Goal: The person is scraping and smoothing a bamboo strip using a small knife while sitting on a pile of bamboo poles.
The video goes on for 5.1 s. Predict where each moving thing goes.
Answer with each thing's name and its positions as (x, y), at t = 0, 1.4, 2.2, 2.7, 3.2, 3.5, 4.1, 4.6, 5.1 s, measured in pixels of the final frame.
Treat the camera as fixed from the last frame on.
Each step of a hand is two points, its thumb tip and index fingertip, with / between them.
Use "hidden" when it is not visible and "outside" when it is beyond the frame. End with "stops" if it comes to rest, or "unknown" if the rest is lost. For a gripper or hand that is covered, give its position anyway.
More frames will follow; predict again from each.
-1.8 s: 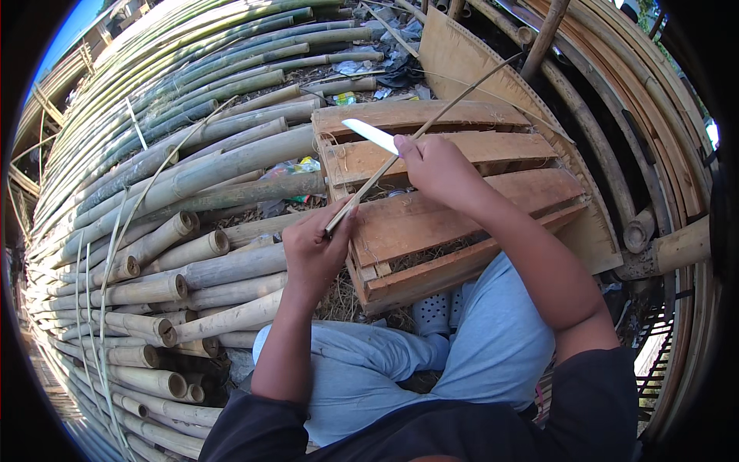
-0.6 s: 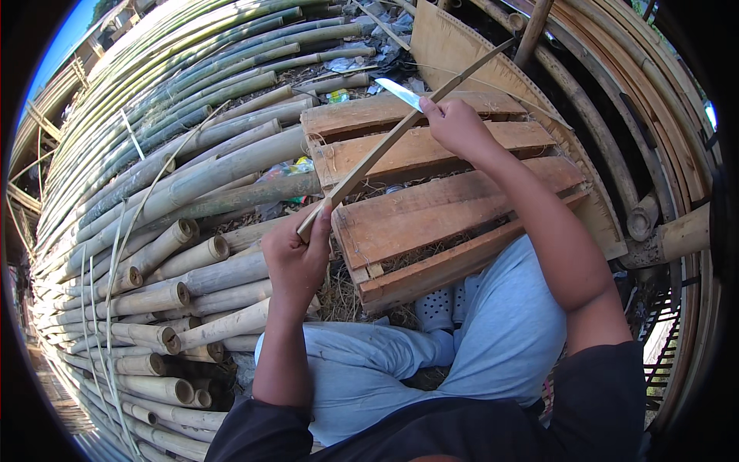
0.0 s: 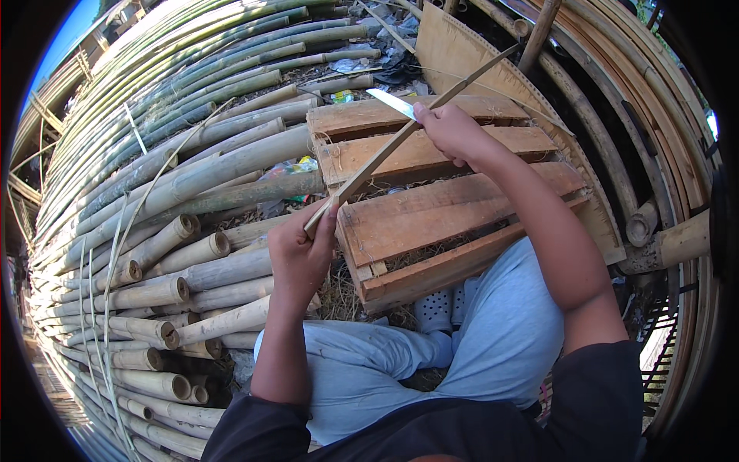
small knife with pink handle: (404, 107) (388, 128) (405, 115) (396, 117) (390, 109) (420, 98) (395, 109) (349, 152) (337, 168)
left hand: (333, 207)/(335, 199) (340, 216)/(338, 205) (329, 220)/(332, 214) (326, 218)/(327, 222) (314, 204)/(320, 225) (318, 206)/(322, 228) (319, 212)/(324, 223) stops
right hand: (419, 104)/(432, 136) (403, 125)/(419, 157) (415, 117)/(427, 145) (413, 122)/(422, 148) (402, 113)/(412, 139) (424, 101)/(429, 125) (414, 105)/(422, 128) (373, 142)/(386, 167) (357, 163)/(372, 189)

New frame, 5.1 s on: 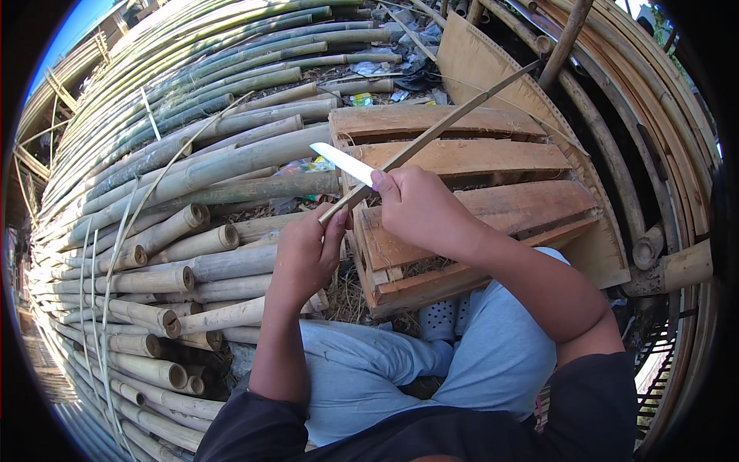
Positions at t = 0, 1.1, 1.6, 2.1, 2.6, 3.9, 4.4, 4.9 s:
small knife with pink handle: (360, 171) (408, 122) (441, 106) (413, 118) (400, 124) (461, 105) (455, 110) (423, 119)
left hand: (340, 214)/(342, 225) (338, 213)/(341, 227) (335, 209)/(338, 227) (336, 211)/(338, 227) (335, 211)/(339, 226) (352, 215)/(353, 228) (356, 217)/(361, 223) (342, 212)/(348, 217)
right hand: (382, 167)/(392, 194) (429, 122)/(438, 147) (445, 111)/(448, 140) (432, 116)/(438, 144) (414, 116)/(423, 143) (467, 109)/(468, 131) (458, 117)/(458, 140) (438, 120)/(438, 144)

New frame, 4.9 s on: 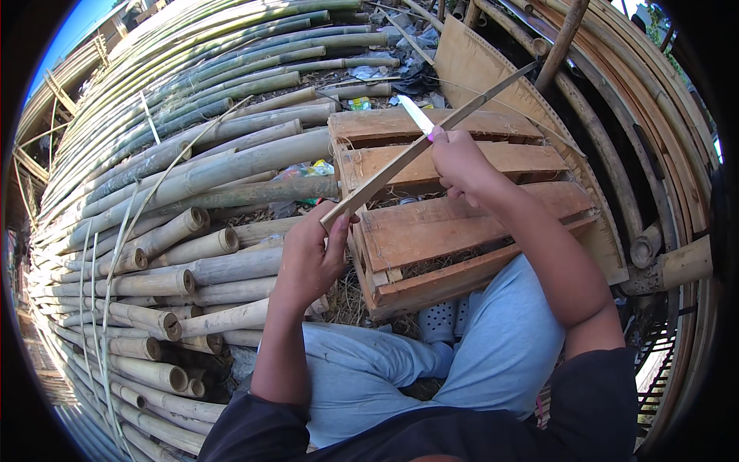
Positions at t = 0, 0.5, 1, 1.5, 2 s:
small knife with pink handle: (423, 121) (376, 158) (357, 174) (355, 168) (355, 165)
right hand: (437, 123)/(437, 146) (402, 149)/(407, 177) (373, 168)/(385, 195) (380, 161)/(390, 188) (372, 168)/(382, 196)

